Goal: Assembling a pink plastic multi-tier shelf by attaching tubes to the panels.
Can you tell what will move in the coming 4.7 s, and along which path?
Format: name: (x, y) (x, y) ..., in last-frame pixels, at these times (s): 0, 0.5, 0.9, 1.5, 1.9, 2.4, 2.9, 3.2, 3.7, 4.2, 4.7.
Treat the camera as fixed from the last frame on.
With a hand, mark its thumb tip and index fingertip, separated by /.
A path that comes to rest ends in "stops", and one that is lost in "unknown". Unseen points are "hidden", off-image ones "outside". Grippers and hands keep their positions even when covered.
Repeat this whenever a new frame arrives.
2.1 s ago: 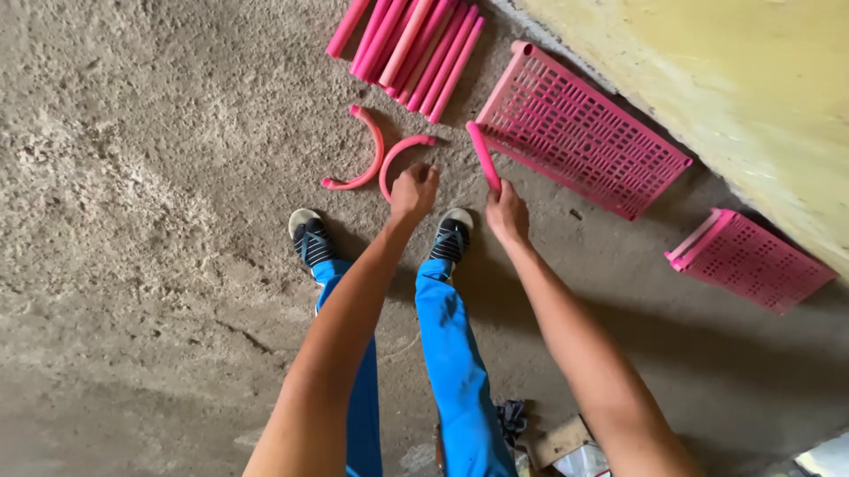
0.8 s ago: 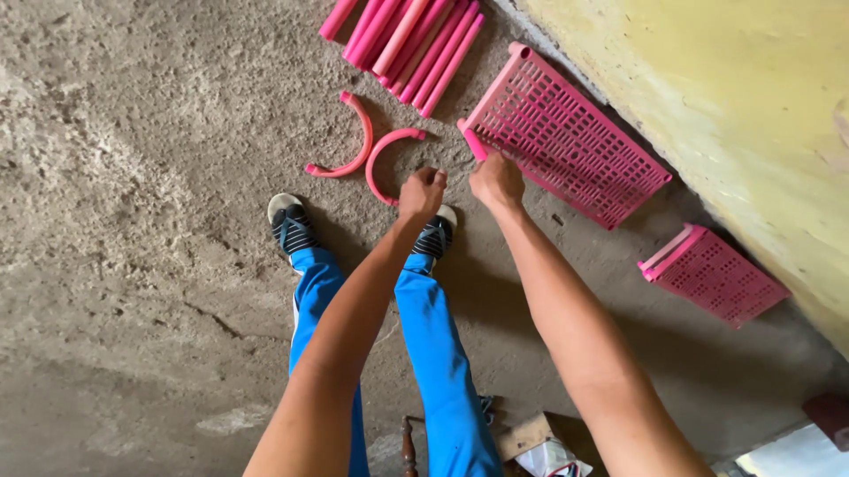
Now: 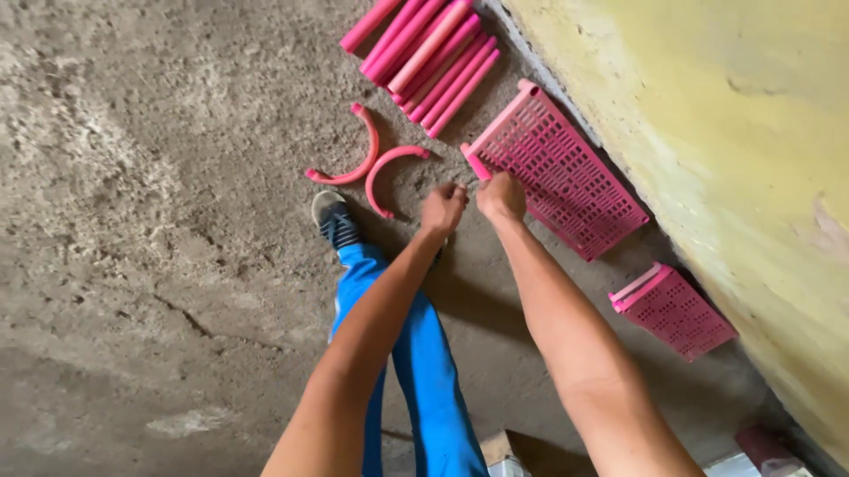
pink plastic tube: (464, 94) (464, 94) (464, 94) (464, 94) (473, 98) (535, 111) (543, 99) (544, 93) (540, 100) (590, 101) (590, 101)
left hand: (462, 184)/(462, 195) (463, 180)/(464, 192) (464, 177)/(472, 184) (462, 172)/(472, 179) (454, 169)/(463, 175) (462, 170)/(471, 170) (464, 161)/(473, 165) (467, 162)/(475, 165) (466, 155)/(480, 162) (468, 154)/(480, 157) (458, 159)/(471, 161)
right hand: (483, 177)/(491, 187) (495, 177)/(502, 183) (471, 151)/(483, 153) (453, 100)/(459, 113) (461, 101)/(464, 108) (539, 118)/(540, 123) (552, 114)/(553, 108) (547, 109)/(557, 103) (553, 113)/(564, 108) (532, 93)/(529, 83) (451, 80)/(460, 88)

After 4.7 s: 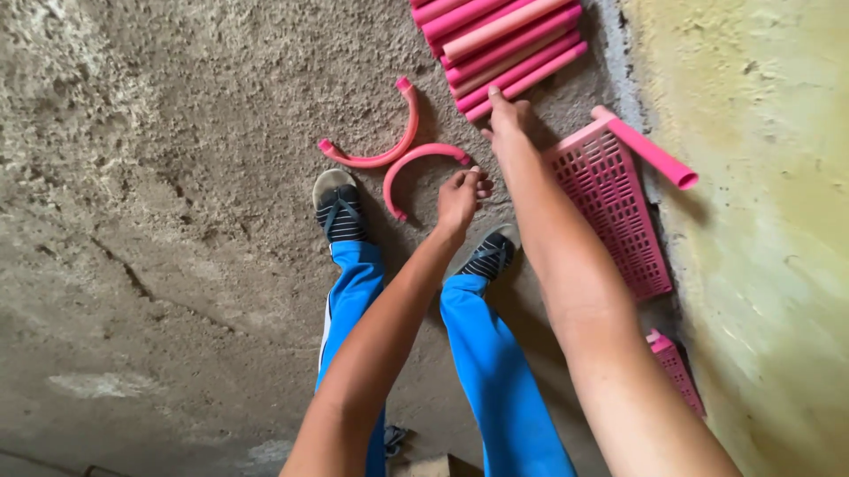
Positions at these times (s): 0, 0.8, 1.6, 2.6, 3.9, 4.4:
pink plastic tube: (527, 81) (477, 176) (595, 291) (618, 281) hidden (609, 295)
left hand: (475, 170)/(487, 176) (455, 208)/(466, 215) (530, 272)/(532, 278) (566, 269)/(566, 272) (477, 237)/(488, 240) (469, 190)/(482, 192)
right hand: (491, 86)/(496, 96) (473, 166)/(472, 165) (579, 289)/(570, 296) (603, 282)/(602, 281) (483, 174)/(481, 174) (496, 70)/(501, 78)

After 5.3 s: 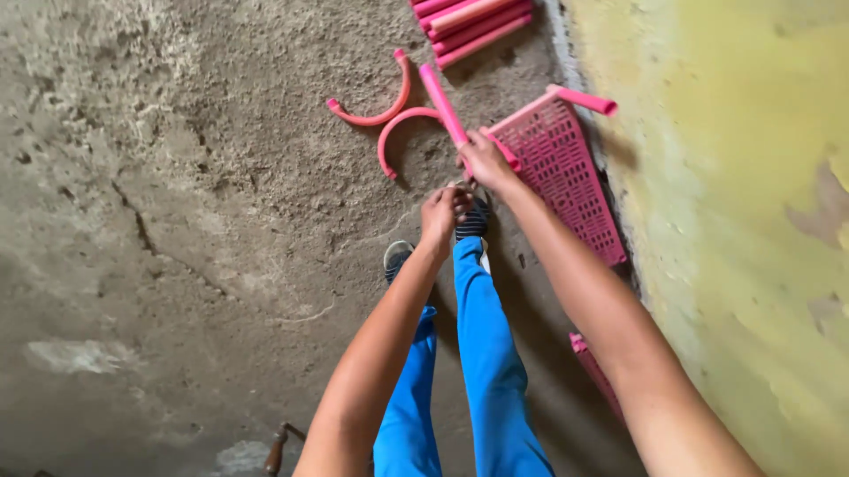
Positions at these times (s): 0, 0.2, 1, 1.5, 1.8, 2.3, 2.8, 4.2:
pink plastic tube: (446, 109) (469, 164) (633, 243) (642, 241) (638, 244) (641, 245) (635, 249) outside
left hand: (453, 184)/(465, 190) (465, 223)/(476, 230) (594, 255)/(596, 259) (590, 280)/(580, 280) (585, 286)/(568, 277) (591, 291)/(574, 282) (584, 292)/(571, 285) (568, 412)/(556, 411)
right hand: (462, 142)/(457, 141) (492, 198)/(485, 195) (639, 260)/(635, 264) (651, 255)/(651, 256) (645, 255)/(646, 254) (651, 257)/(656, 256) (646, 258)/(649, 262) (589, 446)/(582, 438)

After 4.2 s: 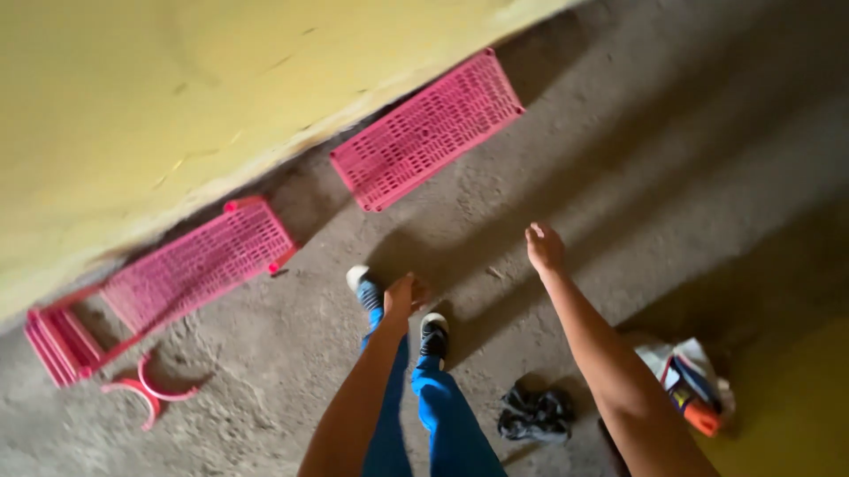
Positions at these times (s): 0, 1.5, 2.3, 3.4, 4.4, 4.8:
pink perforated shelf panel: (427, 130) (520, 115) (522, 170) (311, 246) (255, 221) (263, 216)
left hand: (411, 274)/(418, 279) (445, 141)/(419, 145) (429, 205)/(405, 214) (204, 315)/(188, 304) (185, 259)/(176, 247) (194, 255)/(190, 246)
right hand: (528, 227)/(533, 224) (590, 105)/(606, 103) (609, 143)/(619, 131) (410, 203)/(419, 183) (372, 193)/(383, 176) (377, 191)/(391, 174)

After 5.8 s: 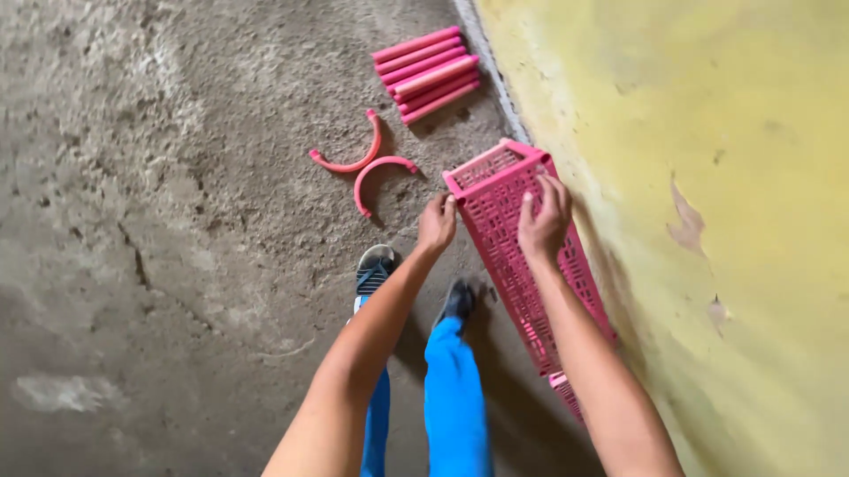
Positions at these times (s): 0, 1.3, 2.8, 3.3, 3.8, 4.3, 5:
pink perforated shelf panel: (531, 262) (502, 246) (508, 244) (509, 242) (504, 236) (501, 233) (506, 239)
left hand: (452, 195)/(451, 193) (447, 186)/(459, 189) (493, 147)/(504, 143) (497, 142)/(507, 138) (503, 136)/(504, 140) stops
right hand: (531, 193)/(543, 176) (432, 191)/(432, 177) (522, 147)/(520, 142) (522, 143)/(521, 136) (524, 141)/(526, 135) (524, 141)/(519, 140) (526, 139)/(519, 137)

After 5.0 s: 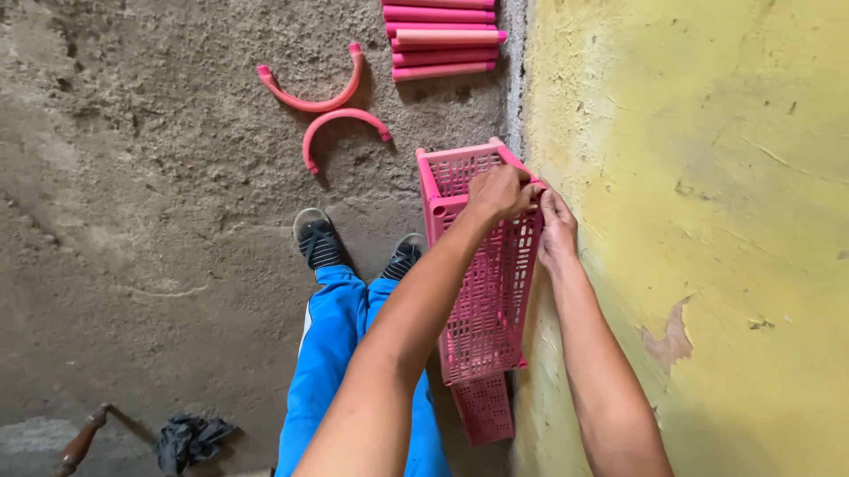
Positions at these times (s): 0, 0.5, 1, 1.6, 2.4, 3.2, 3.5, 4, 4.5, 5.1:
pink perforated shelf panel: (486, 288) (481, 289) (469, 281) (474, 278) (468, 287) (461, 293) (471, 294) (464, 281) (493, 308) (517, 371)
left hand: (542, 185)/(529, 183) (414, 184)/(417, 184) (430, 177)/(451, 185) (434, 186)/(456, 195) (447, 179)/(437, 180) (467, 177)/(453, 191) (455, 216)/(437, 204) (451, 285)/(470, 249) (430, 395)/(467, 382) (450, 407)/(463, 406)
right hand: (550, 190)/(540, 179) (498, 182)/(499, 179) (438, 157)/(437, 175) (445, 157)/(444, 171) (537, 153)/(507, 177) (529, 151)/(501, 176) (531, 208)/(522, 207) (454, 339)/(481, 352) (426, 392)/(430, 375) (425, 381)/(440, 368)

